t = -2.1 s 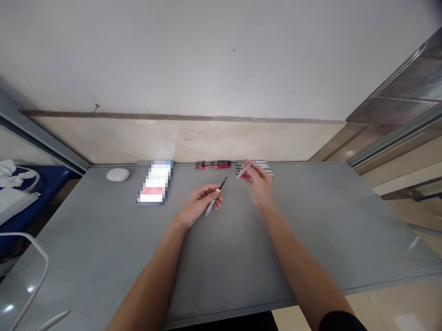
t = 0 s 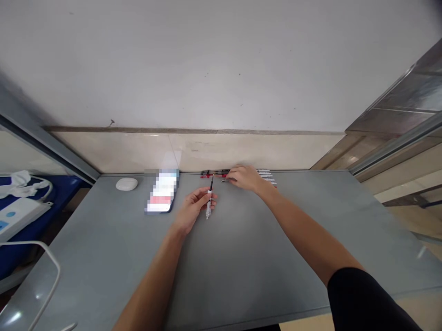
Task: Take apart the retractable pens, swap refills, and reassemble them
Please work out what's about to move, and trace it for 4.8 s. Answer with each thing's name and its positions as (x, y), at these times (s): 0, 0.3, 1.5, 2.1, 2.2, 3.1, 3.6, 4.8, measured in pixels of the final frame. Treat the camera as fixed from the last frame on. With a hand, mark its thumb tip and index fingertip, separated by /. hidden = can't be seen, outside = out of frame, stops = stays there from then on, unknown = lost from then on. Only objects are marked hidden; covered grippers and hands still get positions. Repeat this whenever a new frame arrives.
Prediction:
white pen front barrel: (209, 205) (209, 206) (210, 206) (214, 205) (218, 201) (231, 209) (230, 213) (218, 206)
black ink refill: (211, 185) (211, 185) (213, 186) (221, 188) (227, 188) (238, 202) (245, 197) (240, 206)
left hand: (212, 193)/(213, 190) (212, 194)/(213, 190) (213, 195)/(215, 192) (222, 196)/(221, 192) (227, 198)/(226, 193) (238, 210)/(236, 209) (237, 216)/(237, 217) (218, 202)/(218, 194)
right hand: (231, 179)/(227, 179) (231, 178)/(228, 179) (230, 176)/(230, 176) (242, 180)/(236, 179) (247, 185)/(242, 184) (243, 198)/(242, 194) (259, 185)/(256, 182) (244, 198)/(241, 192)

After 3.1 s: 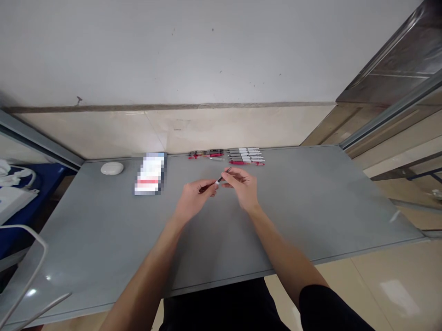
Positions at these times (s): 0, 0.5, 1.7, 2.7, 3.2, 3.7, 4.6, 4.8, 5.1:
white pen front barrel: (213, 187) (211, 189) (202, 184) stops
black ink refill: (220, 179) (226, 174) (223, 184) (224, 181) (223, 183) (221, 186) (225, 187) stops
left hand: (219, 186)/(219, 186) (217, 192)/(219, 193) (202, 181)/(202, 173) (200, 184)/(200, 174) stops
right hand: (225, 174)/(225, 172) (239, 160)/(237, 158) (227, 175)/(224, 170) (228, 176)/(225, 171) (227, 179)/(225, 174) (225, 179)/(222, 175) (229, 174)/(227, 170) stops

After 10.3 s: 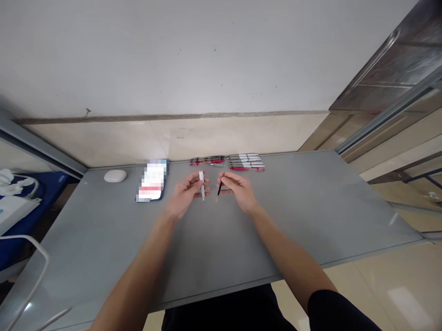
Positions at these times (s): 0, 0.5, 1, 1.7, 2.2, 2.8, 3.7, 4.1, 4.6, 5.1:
white pen front barrel: (202, 185) (208, 182) (210, 183) (212, 188) (210, 185) (199, 187) (198, 186) (196, 186) (195, 188) (197, 191)
grey pen rear barrel with clip: (217, 165) (217, 165) (217, 165) (217, 165) (217, 165) (217, 165) (214, 165) (213, 156) (220, 172) (227, 181)
black ink refill: (220, 187) (226, 171) (231, 167) (221, 176) (218, 175) (198, 170) (197, 170) (195, 169) stops
left hand: (205, 181)/(206, 173) (214, 183)/(219, 182) (215, 184)/(222, 181) (215, 187)/(219, 192) (214, 185)/(219, 185) (201, 182)/(204, 179) (199, 181)/(202, 177) (198, 181)/(200, 177) (196, 183)/(199, 178) (198, 186)/(200, 181)
right hand: (224, 178)/(219, 176) (237, 160)/(235, 158) (243, 159)/(242, 156) (227, 170)/(225, 168) (224, 170)/(223, 169) (219, 166)/(216, 164) (222, 163)/(218, 166) (215, 159)/(211, 152) (221, 171)/(220, 170) (227, 179)/(222, 174)

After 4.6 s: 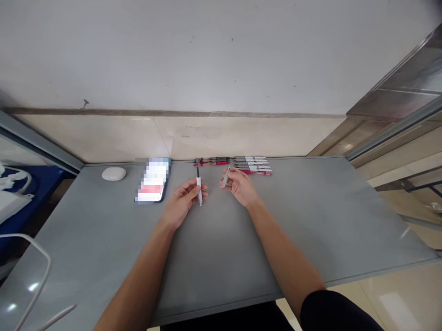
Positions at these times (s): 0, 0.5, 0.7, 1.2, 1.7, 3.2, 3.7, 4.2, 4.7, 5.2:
white pen front barrel: (200, 191) (201, 195) (204, 198) (207, 193) (209, 188) (216, 195) (218, 194) (217, 204) (219, 197) (217, 205)
grey pen rear barrel with clip: (227, 176) (234, 186) (233, 190) (233, 182) (244, 170) (234, 178) (233, 181) stops
black ink refill: (198, 172) (199, 174) (203, 177) (218, 177) (222, 181) hidden hidden hidden hidden hidden
left hand: (201, 186)/(203, 181) (203, 190)/(205, 184) (206, 193)/(209, 185) (214, 192)/(218, 192) (213, 192)/(219, 189) (220, 193)/(221, 200) (221, 196)/(222, 201) (223, 199)/(223, 209) (222, 198)/(223, 200) (222, 200)/(223, 208)
right hand: (228, 174)/(227, 173) (235, 183)/(229, 178) (233, 186)/(228, 180) (234, 177)/(235, 176) (247, 168)/(249, 163) (235, 176)/(237, 170) (233, 178)/(235, 176) (237, 179)/(238, 178) stops

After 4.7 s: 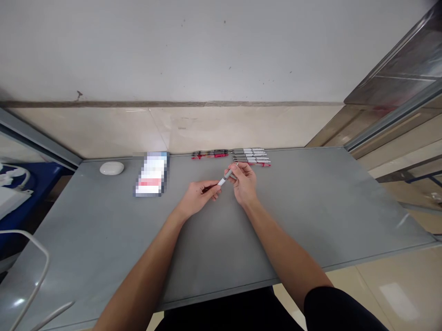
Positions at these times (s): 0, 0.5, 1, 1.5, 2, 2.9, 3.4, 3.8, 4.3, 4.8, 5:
left hand: (220, 187)/(221, 191) (220, 189)/(221, 198) (220, 188)/(221, 194) (221, 190)/(222, 198) (220, 190)/(222, 196) (221, 189)/(223, 190) (222, 190)/(224, 197) (221, 189)/(223, 193) (222, 190)/(223, 196) (222, 191)/(223, 200) (223, 192)/(224, 194)

